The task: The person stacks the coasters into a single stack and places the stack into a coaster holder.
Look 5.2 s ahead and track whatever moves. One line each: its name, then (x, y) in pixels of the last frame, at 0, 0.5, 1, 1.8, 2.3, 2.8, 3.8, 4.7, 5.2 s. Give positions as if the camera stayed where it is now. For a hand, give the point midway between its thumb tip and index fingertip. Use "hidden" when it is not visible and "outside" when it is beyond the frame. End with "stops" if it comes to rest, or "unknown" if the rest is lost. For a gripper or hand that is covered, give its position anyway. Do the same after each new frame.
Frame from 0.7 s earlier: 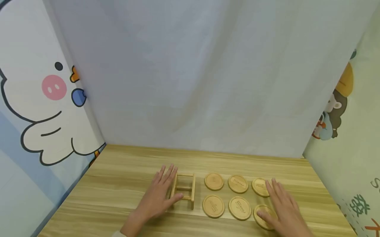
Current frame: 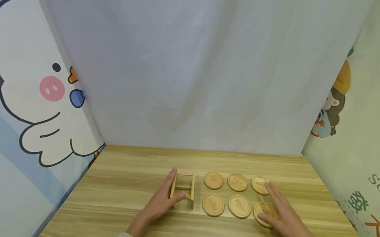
round wooden coaster: (264, 215) (264, 215) (264, 215) (266, 214) (266, 214) (266, 212) (256, 206) (245, 205) (242, 204)
right hand: (254, 193) (254, 198) (253, 204) (252, 206) (252, 207) (253, 206) (243, 198) (233, 197) (230, 197)

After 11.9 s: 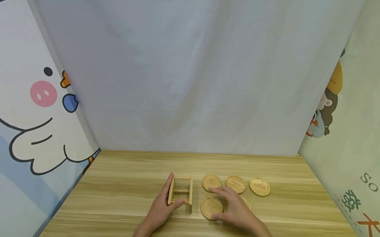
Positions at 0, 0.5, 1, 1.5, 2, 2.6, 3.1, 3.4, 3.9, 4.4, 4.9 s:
round wooden coaster: (212, 209) (212, 209) (212, 209) (212, 209) (212, 209) (213, 209) (212, 208) (212, 208) (215, 204) (220, 202) (224, 201)
right hand: (205, 198) (203, 198) (203, 200) (203, 201) (203, 203) (204, 204) (204, 204) (204, 202) (206, 198) (210, 197) (215, 196)

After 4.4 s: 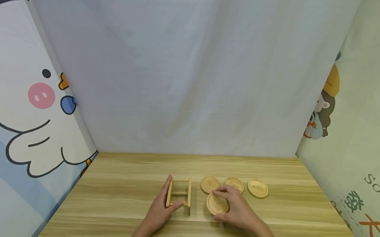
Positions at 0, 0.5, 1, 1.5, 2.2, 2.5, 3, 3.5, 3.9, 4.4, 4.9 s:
round wooden coaster: (218, 204) (223, 203) (227, 203) (233, 204) (239, 205) (240, 206) (240, 207) stops
right hand: (208, 199) (213, 198) (217, 198) (223, 198) (229, 200) (229, 200) (229, 201) (228, 203) (228, 204) (228, 204) (230, 194)

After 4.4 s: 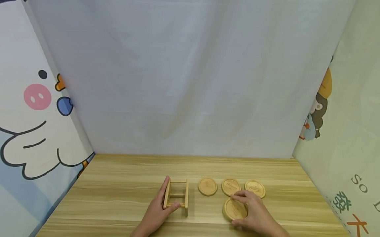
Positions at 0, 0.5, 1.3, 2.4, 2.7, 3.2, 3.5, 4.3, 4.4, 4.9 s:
right hand: (225, 204) (227, 195) (235, 184) (239, 180) (240, 180) stops

